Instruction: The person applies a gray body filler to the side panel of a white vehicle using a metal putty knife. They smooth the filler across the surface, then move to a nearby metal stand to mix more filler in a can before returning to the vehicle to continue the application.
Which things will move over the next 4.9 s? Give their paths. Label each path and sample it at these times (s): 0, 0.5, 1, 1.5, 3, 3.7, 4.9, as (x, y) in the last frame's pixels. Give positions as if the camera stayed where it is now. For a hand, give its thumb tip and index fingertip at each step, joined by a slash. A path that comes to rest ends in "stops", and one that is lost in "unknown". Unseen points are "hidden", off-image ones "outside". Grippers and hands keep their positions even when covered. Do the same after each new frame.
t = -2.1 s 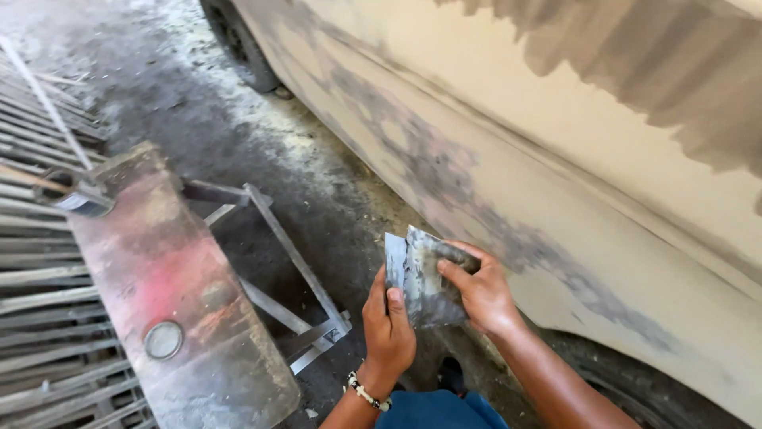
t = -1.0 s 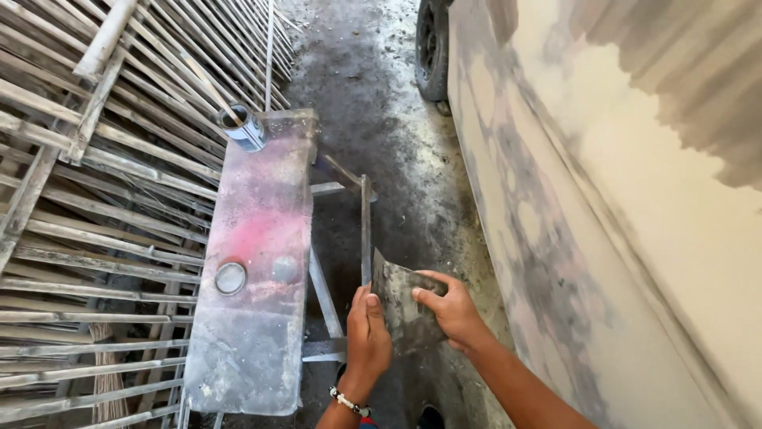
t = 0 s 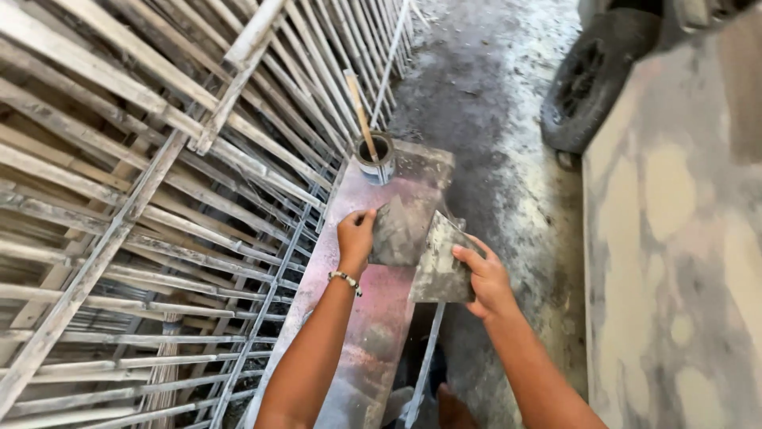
plain gray metal putty knife: (400, 231) (381, 216) (371, 235) (359, 395) (300, 407) (302, 387) (296, 372)
filler-stained metal putty knife: (443, 262) (438, 226) (439, 228) (425, 343) (376, 393) (337, 418) (312, 375)
small open can of filler: (376, 160) (377, 173) (368, 191) (349, 345) (252, 371) stops
wooden stir stick: (362, 117) (361, 138) (358, 152) (346, 301) (253, 347) stops
left hand: (374, 211)/(375, 215) (366, 184)/(360, 203) (358, 202)/(351, 218) (348, 347)/(342, 348) (281, 398)/(293, 388) (280, 377)/(286, 377) (280, 375)/(295, 388)
right hand: (457, 246)/(453, 233) (449, 209)/(444, 200) (449, 212)/(442, 200) (428, 323)/(422, 307) (389, 380)/(392, 366) (355, 397)/(356, 385) (315, 402)/(309, 375)

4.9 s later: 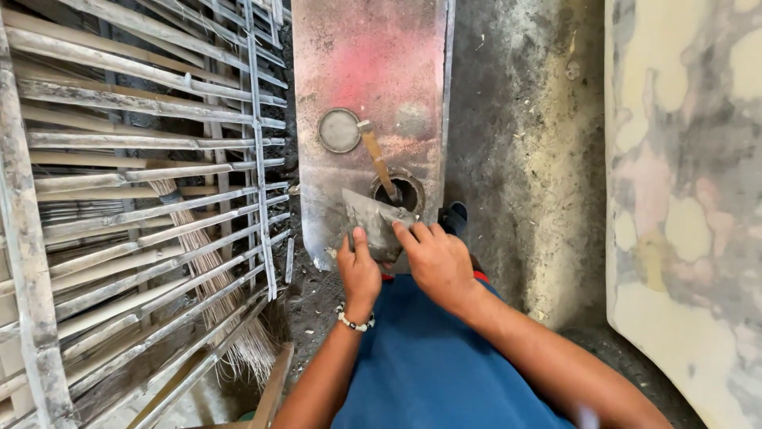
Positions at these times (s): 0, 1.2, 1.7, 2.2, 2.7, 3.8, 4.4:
plain gray metal putty knife: (373, 223) (373, 243) (376, 247) (375, 242) (376, 239) (383, 233) (384, 247)
filler-stained metal putty knife: (401, 222) (415, 237) (437, 248) (434, 242) (433, 248) (399, 255) hidden
left hand: (356, 229)/(375, 239) (348, 237)/(345, 222) (348, 240)/(346, 226) (347, 232)/(353, 217) (351, 229)/(356, 211) (353, 218)/(388, 202) (364, 235)/(394, 228)
right hand: (411, 249)/(398, 223) (423, 237)/(421, 225) (443, 223)/(446, 218) (445, 230)/(446, 224) (442, 232)/(444, 228) (406, 288)/(385, 256) (403, 286)/(387, 254)

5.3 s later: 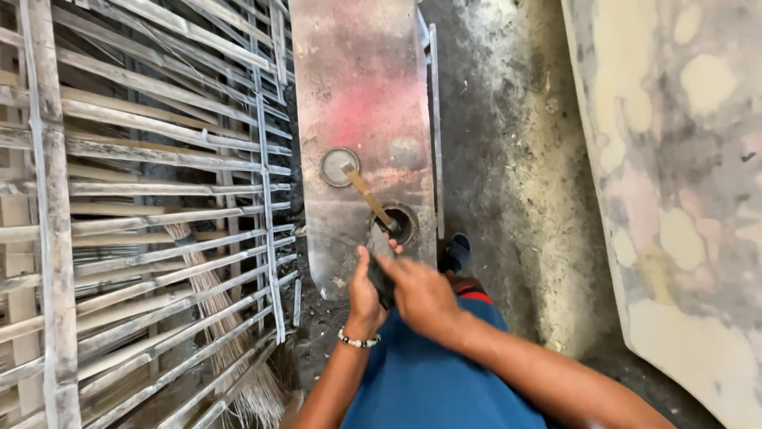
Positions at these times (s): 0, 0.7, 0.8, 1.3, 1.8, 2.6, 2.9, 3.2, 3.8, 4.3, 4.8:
plain gray metal putty knife: (380, 256) (376, 248) (374, 248) (377, 253) (375, 255) (371, 261) (368, 258) (370, 270) (374, 274) (395, 285) (409, 289)
filler-stained metal putty knife: hidden hidden hidden hidden hidden hidden hidden hidden (395, 254) (433, 228) (417, 270)
left hand: (358, 247)/(386, 236) (370, 247)/(386, 235) (358, 247)/(379, 233) (350, 240)/(380, 228) (344, 243)/(376, 227) (357, 250)/(376, 238) (346, 247)/(369, 231) (347, 254)/(371, 239) (351, 266)/(369, 242) (387, 273)/(391, 266) (402, 270)/(411, 275)
right hand: (399, 287)/(379, 254) (393, 253)/(381, 226) (394, 264)/(378, 234) (400, 279)/(381, 252) (404, 286)/(383, 258) (391, 266)/(377, 240) (393, 287)/(374, 257) (393, 263)/(377, 236) (407, 262)/(394, 244) (439, 200)/(429, 207) (415, 236)/(414, 247)

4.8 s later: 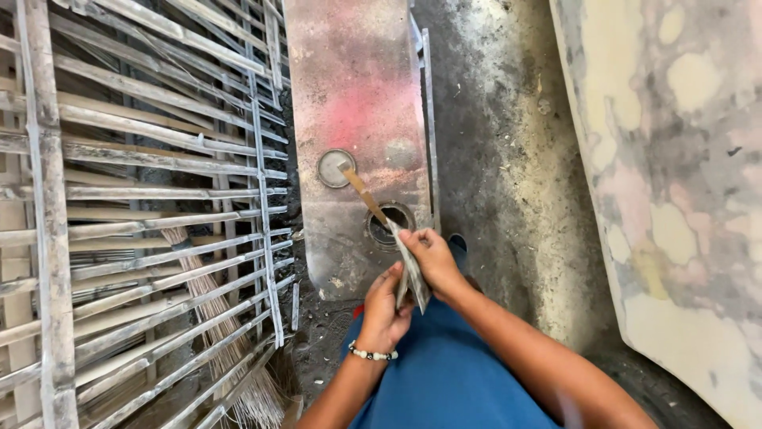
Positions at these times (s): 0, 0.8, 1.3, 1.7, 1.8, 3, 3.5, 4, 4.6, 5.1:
plain gray metal putty knife: (404, 284) (406, 288) (391, 269) (376, 254) (386, 266) (342, 267) (368, 286) (392, 279) (398, 248) (458, 219)
filler-stained metal putty knife: (411, 265) (425, 285) (438, 295) (426, 273) (420, 264) (402, 263) (402, 257) (456, 222) (416, 235) (423, 267)
left hand: (396, 265)/(405, 269) (401, 267)/(407, 277) (373, 273)/(375, 272) (353, 259)/(349, 241) (359, 262)/(358, 244) (343, 265)/(357, 262) (369, 266)/(398, 273) (363, 265)/(367, 261) (383, 258)/(391, 254) (391, 269)/(399, 262)
right hand: (408, 230)/(408, 242) (419, 254)/(417, 270) (436, 267)/(437, 270) (436, 303)/(410, 285) (433, 279)/(411, 260) (431, 280)/(413, 263) (431, 268)/(415, 252) (475, 198)/(469, 193) (441, 265)/(442, 256) (470, 252)/(463, 248)

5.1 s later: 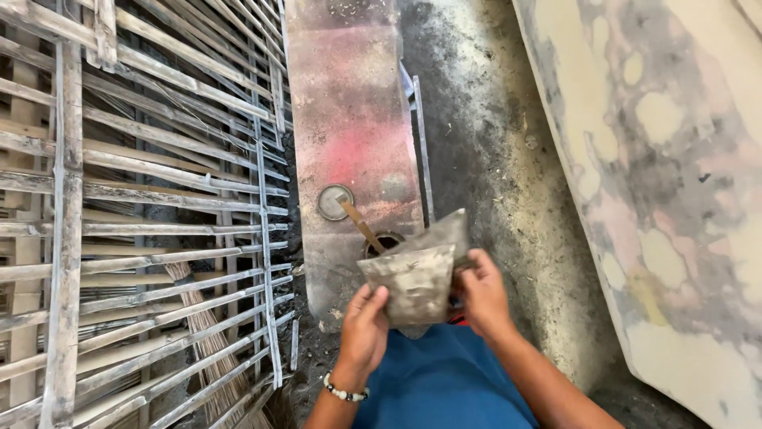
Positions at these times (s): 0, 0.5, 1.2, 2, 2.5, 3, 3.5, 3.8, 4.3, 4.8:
plain gray metal putty knife: (441, 237) (459, 292) (406, 310) (378, 264) (383, 278) (395, 293) (380, 287) (383, 290) (389, 260) (434, 276)
filler-stained metal putty knife: (411, 284) (401, 280) (407, 269) (380, 288) (367, 264) (387, 296) (386, 271) (383, 279) (379, 294) (370, 297)
left hand: (381, 289)/(388, 282) (383, 289)/(386, 287) (392, 312)/(393, 277) (364, 275)/(381, 245) (351, 273)/(380, 245) (378, 285)/(384, 272) (382, 261)/(404, 258) (366, 255)/(396, 244) (365, 282)/(387, 244) (358, 296)/(345, 257)
right hand: (455, 267)/(449, 264) (464, 268)/(473, 274) (419, 296)/(427, 290) (400, 310)/(386, 284) (393, 316)/(379, 289) (412, 310)/(399, 283) (396, 324)/(375, 296) (401, 324)/(380, 294) (404, 302)/(390, 271) (439, 253)/(433, 253)

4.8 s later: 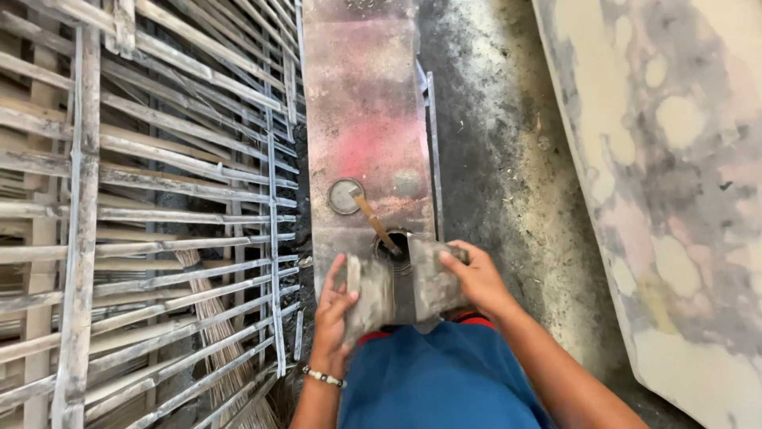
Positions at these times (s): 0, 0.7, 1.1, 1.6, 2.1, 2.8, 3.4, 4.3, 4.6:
plain gray metal putty knife: (435, 276) (450, 288) (441, 281) (413, 291) (428, 306) (393, 272) (450, 307) (445, 317) (457, 307)
filler-stained metal putty knife: (369, 296) (346, 277) (378, 293) (380, 300) (386, 312) (358, 302) (374, 306) (372, 300) (371, 297)
wooden stir stick: (375, 223) (375, 223) (375, 223) (375, 223) (375, 223) (369, 222) (409, 252) (410, 256) (429, 254)
left hand: (357, 294)/(345, 254) (343, 274)/(353, 251) (365, 289)/(374, 273) (378, 288)/(377, 287) (373, 302)/(381, 305) (344, 300)/(345, 295) (362, 307)/(361, 302) (356, 298)/(359, 290) (354, 294)/(358, 288)
right hand: (441, 254)/(434, 254) (455, 255)/(451, 258) (441, 254)/(442, 262) (426, 274)/(440, 278) (444, 285)/(446, 287) (358, 228)/(362, 211) (430, 262)/(425, 253) (430, 269)/(426, 258) (466, 250)/(452, 251)

